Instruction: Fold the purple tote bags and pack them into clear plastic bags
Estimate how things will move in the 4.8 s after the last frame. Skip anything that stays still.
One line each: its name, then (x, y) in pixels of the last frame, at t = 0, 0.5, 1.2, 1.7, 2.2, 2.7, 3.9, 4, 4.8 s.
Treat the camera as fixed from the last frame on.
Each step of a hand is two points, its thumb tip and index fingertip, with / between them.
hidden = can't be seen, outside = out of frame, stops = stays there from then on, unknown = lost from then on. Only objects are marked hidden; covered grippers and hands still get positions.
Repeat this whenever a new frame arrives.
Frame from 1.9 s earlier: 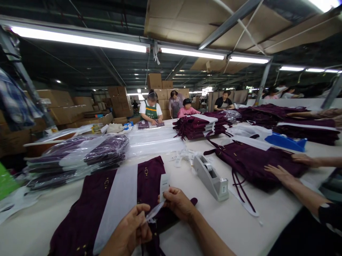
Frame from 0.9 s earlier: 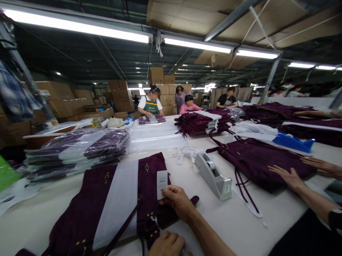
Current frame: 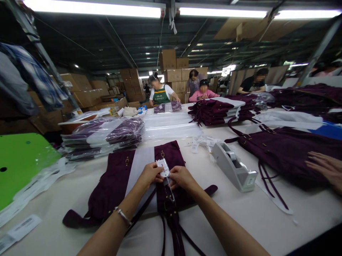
purple tote bag with white paper band: (140, 179) (140, 179) (140, 181) (141, 180) (144, 179) (143, 180) (154, 178) (154, 176) (153, 179)
grey card hang tag: (162, 169) (165, 179) hidden hidden hidden hidden hidden hidden (160, 187)
white hang tag in clear sleeve: (164, 168) (167, 176) (169, 178) (169, 178) (169, 176) (168, 178) (166, 180) (164, 180) (164, 182)
left hand: (164, 168)/(164, 168) (164, 175)/(162, 171) (167, 175)/(168, 175) (166, 174)/(168, 174) (167, 174)/(169, 172) (168, 174)/(168, 174) (171, 175)/(168, 173) (168, 175)/(165, 173) (93, 201)/(95, 208)
right hand: (167, 175)/(170, 174) (177, 175)/(176, 173) (197, 183)/(195, 179) (197, 176)/(197, 169) (189, 184)/(190, 182) (196, 182)/(192, 185) (190, 185)/(191, 184) (190, 186)/(192, 185) (189, 184)/(191, 179)

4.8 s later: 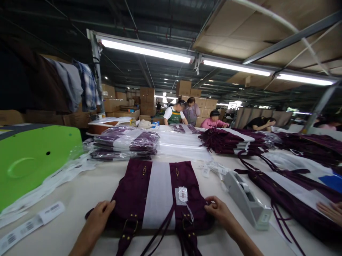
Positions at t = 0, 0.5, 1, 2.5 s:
purple tote bag with white paper band: (159, 196) (160, 209) (152, 200) (152, 200)
left hand: (115, 200)/(113, 209) (106, 222)/(100, 224) (144, 170)/(137, 160) (177, 155)/(175, 153)
right hand: (205, 206)/(205, 202) (211, 214)/(214, 214) (175, 165)/(181, 159) (178, 171)/(183, 166)

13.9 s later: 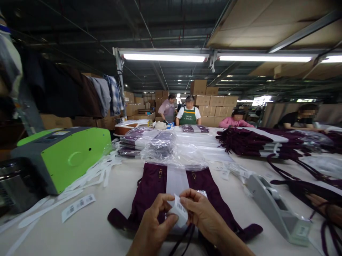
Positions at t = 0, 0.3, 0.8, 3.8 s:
white barcode label: (178, 210) (180, 218) (182, 222) (181, 226)
left hand: (175, 215)/(177, 201) (178, 215)/(178, 221) (180, 231)/(186, 224) (173, 226)/(172, 232)
right hand: (180, 199)/(182, 200) (185, 205)/(186, 210) (188, 218)/(185, 223) (193, 203)/(195, 208)

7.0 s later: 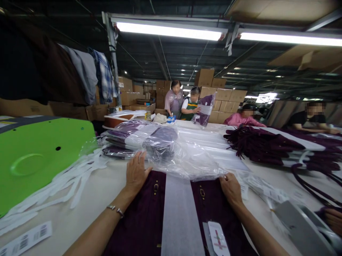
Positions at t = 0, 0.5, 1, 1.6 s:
clear plastic bag: (182, 159) (170, 159) (171, 155) (168, 163)
left hand: (150, 166)/(146, 154) (203, 181)/(201, 157) (139, 154)/(142, 153) (195, 189)/(196, 165)
right hand: (220, 176)/(218, 175) (206, 173)/(209, 175) (211, 174)/(218, 185) (202, 178)/(206, 189)

